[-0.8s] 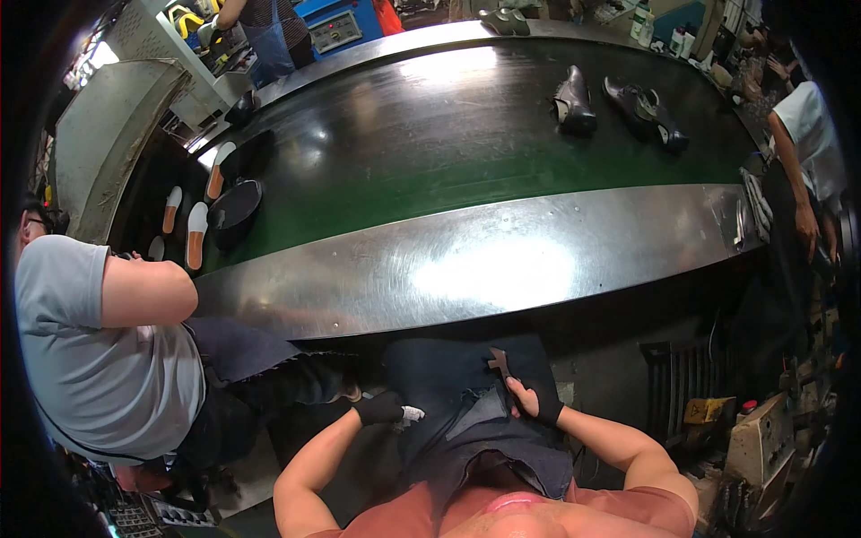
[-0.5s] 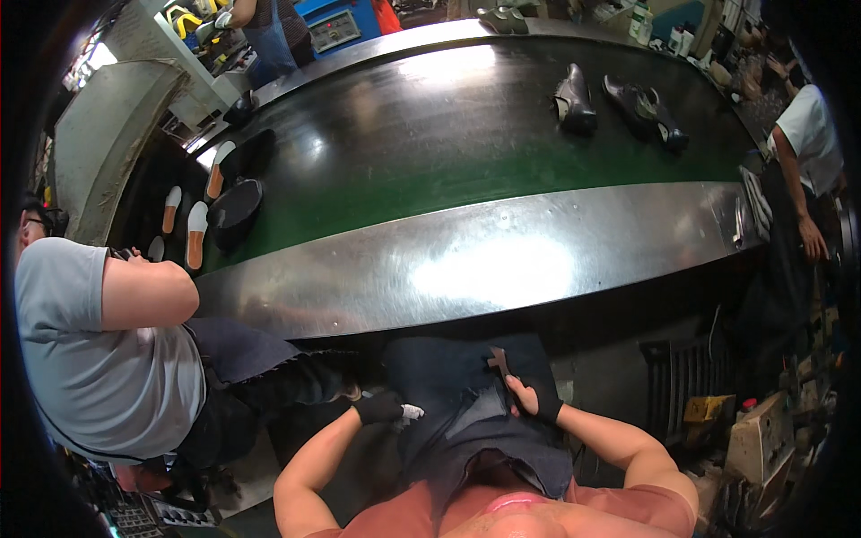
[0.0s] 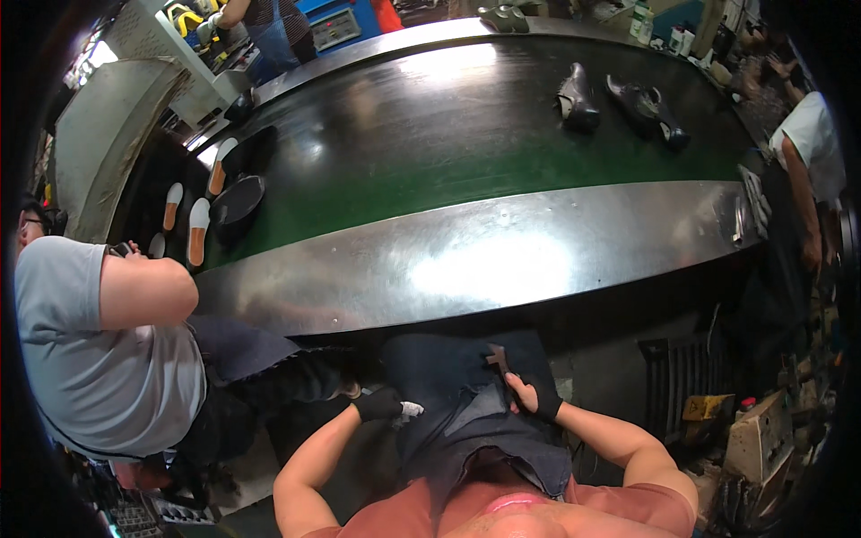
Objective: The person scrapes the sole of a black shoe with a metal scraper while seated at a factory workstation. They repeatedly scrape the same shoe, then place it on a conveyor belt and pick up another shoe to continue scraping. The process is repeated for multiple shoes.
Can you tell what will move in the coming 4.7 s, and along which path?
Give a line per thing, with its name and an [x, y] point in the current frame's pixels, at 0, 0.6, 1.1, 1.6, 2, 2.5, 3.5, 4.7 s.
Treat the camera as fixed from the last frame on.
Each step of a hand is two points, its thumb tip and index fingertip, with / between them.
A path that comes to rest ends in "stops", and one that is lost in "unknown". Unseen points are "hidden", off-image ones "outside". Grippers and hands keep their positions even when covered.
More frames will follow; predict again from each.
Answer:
metal lasting pliers: [503, 369] [506, 367] [500, 369] [500, 369] [499, 369] [522, 293] [536, 252] [529, 251]
right hand: [511, 374]/[510, 394] [510, 374]/[509, 393] [507, 373]/[505, 396] [504, 375]/[506, 401] [504, 375]/[506, 402] [529, 316]/[538, 313] [547, 262]/[557, 260] [540, 283]/[550, 267]

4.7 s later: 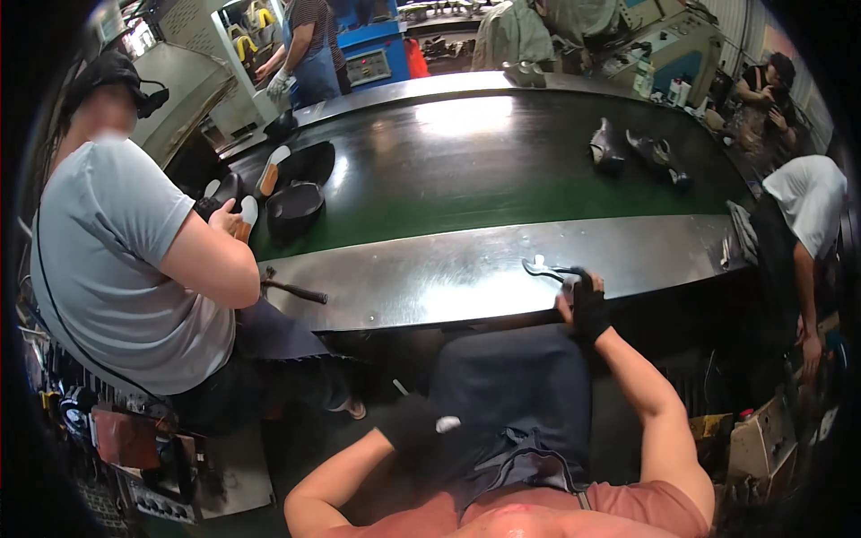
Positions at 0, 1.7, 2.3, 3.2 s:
left hand: [453, 429]/[439, 410] [457, 400]/[474, 375] stops
right hand: [561, 299]/[570, 284] [568, 385]/[555, 361] stops

